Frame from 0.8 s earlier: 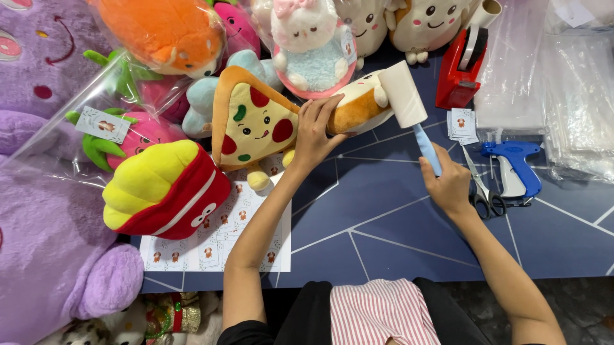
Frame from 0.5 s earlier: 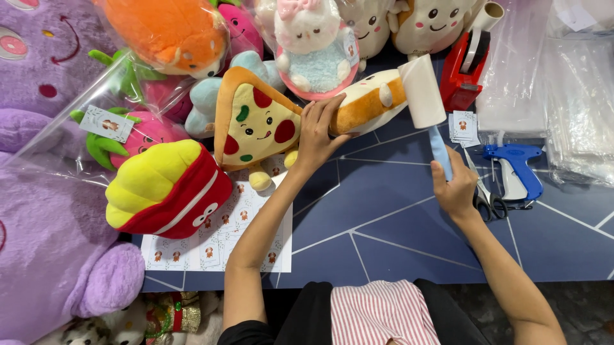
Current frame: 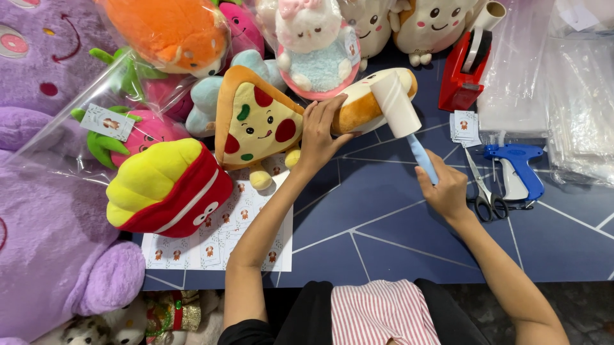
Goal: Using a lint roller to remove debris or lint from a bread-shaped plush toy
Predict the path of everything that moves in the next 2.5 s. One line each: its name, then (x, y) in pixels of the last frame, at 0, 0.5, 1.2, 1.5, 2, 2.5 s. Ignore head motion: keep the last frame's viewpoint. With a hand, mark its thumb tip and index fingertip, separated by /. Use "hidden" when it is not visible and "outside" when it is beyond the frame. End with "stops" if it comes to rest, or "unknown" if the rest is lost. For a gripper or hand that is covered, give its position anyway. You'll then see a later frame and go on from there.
lint roller with blue handle: (405, 125) (401, 127) (389, 136) (403, 125) (407, 124) (416, 117)
right hand: (416, 167)/(422, 154) (412, 169)/(417, 157) (407, 173)/(413, 159) (413, 167)/(420, 154) (415, 167)/(421, 154) (425, 160)/(433, 148)

